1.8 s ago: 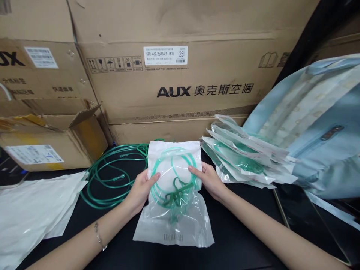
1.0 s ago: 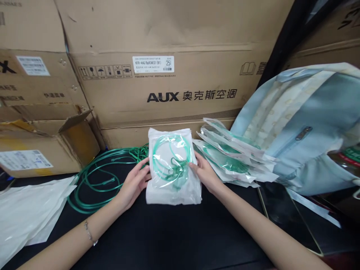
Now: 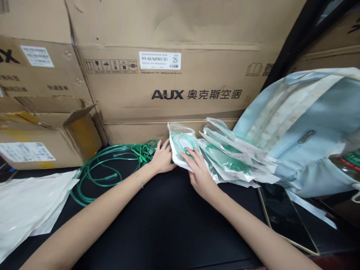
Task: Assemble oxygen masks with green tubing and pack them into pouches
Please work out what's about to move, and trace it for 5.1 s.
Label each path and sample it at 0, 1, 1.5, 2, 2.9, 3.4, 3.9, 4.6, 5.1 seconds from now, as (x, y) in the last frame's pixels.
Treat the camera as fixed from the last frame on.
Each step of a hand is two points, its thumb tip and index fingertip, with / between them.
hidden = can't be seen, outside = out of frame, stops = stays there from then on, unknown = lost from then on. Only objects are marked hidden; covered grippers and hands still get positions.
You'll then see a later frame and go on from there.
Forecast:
white pouch with green oxygen mask kit: (187, 148) (187, 159) (185, 159) (182, 161) stops
left hand: (177, 162)/(179, 150) (164, 163)/(168, 150) (166, 194)/(173, 177) (156, 204)/(162, 175) (153, 211)/(162, 188) unknown
right hand: (194, 171)/(179, 155) (175, 181)/(176, 164) (179, 182)/(179, 160) (171, 211)/(162, 182) (166, 229)/(157, 198) unknown

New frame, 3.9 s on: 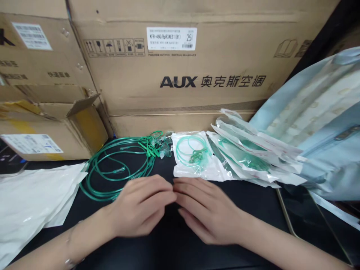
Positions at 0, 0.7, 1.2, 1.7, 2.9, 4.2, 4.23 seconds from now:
clear green oxygen mask: (165, 149) (165, 149) (165, 149) (167, 145) (161, 159) (167, 172) (167, 171)
small metal nose clip: hidden hidden hidden hidden (179, 158) (173, 170) (173, 170)
left hand: (150, 219)/(161, 215) (171, 206)/(173, 179) (170, 200)/(174, 181) (166, 152)/(167, 151) (162, 168)/(162, 159) (170, 171)/(175, 166) (170, 171)/(175, 167)
right hand: (187, 217)/(172, 204) (174, 217)/(165, 191) (179, 148)/(175, 146) (167, 144)/(167, 140) (182, 163)/(179, 167) (174, 171)/(173, 175) (175, 171)/(173, 175)

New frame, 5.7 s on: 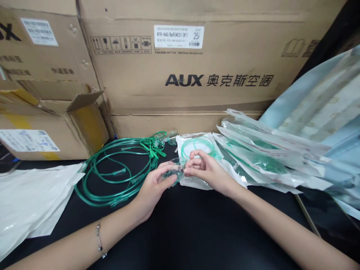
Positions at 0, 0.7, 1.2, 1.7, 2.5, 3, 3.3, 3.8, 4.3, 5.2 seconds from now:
clear green oxygen mask: (175, 174) (175, 174) (176, 175) (174, 175) (174, 179) (177, 181) stops
left hand: (179, 175)/(183, 170) (179, 173)/(185, 170) (176, 166)/(184, 167) (171, 163)/(176, 163) (176, 173)/(174, 165) (179, 175)/(177, 167) (180, 177)/(176, 168) (175, 171)/(175, 161) (175, 172)/(174, 164) (179, 175)/(178, 162)
right hand: (184, 170)/(193, 159) (183, 169)/(187, 163) (186, 169)/(190, 161) (184, 167)/(182, 171) (180, 176)/(177, 168) (179, 177)/(184, 181) (178, 179)/(183, 183) (181, 174)/(183, 183) (181, 177)/(190, 192) (181, 180)/(186, 194)

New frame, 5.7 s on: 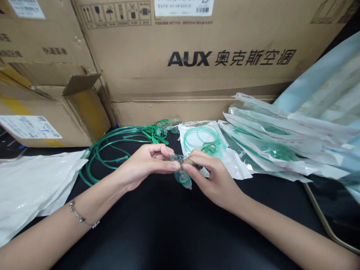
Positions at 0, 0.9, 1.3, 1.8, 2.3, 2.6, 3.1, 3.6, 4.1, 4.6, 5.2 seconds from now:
clear green oxygen mask: (182, 170) (186, 171) (184, 171) (178, 169) (179, 162) (180, 163) (185, 167) (185, 167) (185, 162) (187, 168) (191, 165)
left hand: (181, 168)/(170, 160) (183, 178)/(170, 173) (185, 174)/(173, 173) (184, 178)/(186, 167) (181, 177)/(187, 172) (184, 172)/(187, 170) (184, 164)/(185, 159) (181, 162)/(183, 159) (183, 165)/(180, 160) (180, 160)/(176, 156) (181, 160)/(179, 155)
right hand: (184, 164)/(185, 176) (183, 176)/(177, 167) (182, 174)/(180, 176) (184, 172)/(178, 176) (185, 169)/(179, 173) (186, 171)/(180, 175) (183, 166)/(180, 162) (184, 167)/(179, 168) (186, 168)/(183, 173) (183, 163)/(186, 169) (185, 162)/(180, 161)

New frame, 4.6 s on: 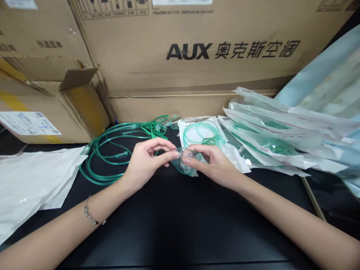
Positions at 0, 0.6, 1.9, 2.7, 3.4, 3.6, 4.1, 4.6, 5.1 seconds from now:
clear green oxygen mask: (186, 162) (190, 159) (188, 159) (187, 159) (189, 163) (188, 164) (185, 171) (183, 173) (182, 175)
small metal nose clip: (180, 151) (182, 153) (181, 155) (180, 158) (185, 160) (184, 161) (182, 164) (184, 164) (178, 166)
left hand: (179, 154)/(175, 150) (180, 155)/(178, 150) (181, 160)/(182, 162) (181, 157)/(179, 160) (185, 163)/(186, 163) (183, 160)/(182, 158) (181, 164)/(175, 158) (182, 163)/(178, 157) (178, 168)/(174, 164)
right hand: (182, 158)/(185, 163) (184, 157)/(179, 155) (184, 158)/(178, 162) (186, 159)/(177, 147) (188, 156)/(177, 147) (188, 157)/(177, 147) (183, 164)/(170, 151) (180, 166)/(170, 146) (177, 169)/(184, 169)

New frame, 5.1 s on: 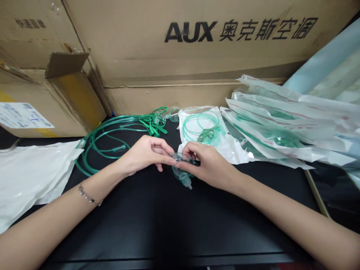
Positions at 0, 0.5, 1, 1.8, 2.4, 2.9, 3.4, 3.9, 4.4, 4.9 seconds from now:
clear green oxygen mask: (182, 169) (182, 162) (182, 164) (184, 166) (185, 165) (188, 166) (187, 164) (189, 170) stops
small metal nose clip: (178, 159) (177, 156) (177, 157) (180, 157) (179, 159) (181, 161) (180, 159) (184, 163) stops
left hand: (177, 161)/(174, 157) (176, 159)/(167, 155) (178, 161)/(169, 156) (181, 159)/(171, 157) (181, 159)/(175, 159) (182, 162)/(181, 162) (183, 161)/(177, 161) (186, 170)/(181, 169) (182, 165)/(176, 163) (183, 169)/(179, 164)
right hand: (177, 163)/(184, 162) (180, 160)/(185, 161) (180, 158)/(179, 164) (180, 161)/(177, 165) (181, 158)/(182, 165) (182, 160)/(181, 165) (179, 161)/(180, 163) (189, 166)/(187, 171) (183, 164)/(181, 169) (185, 168)/(182, 170)

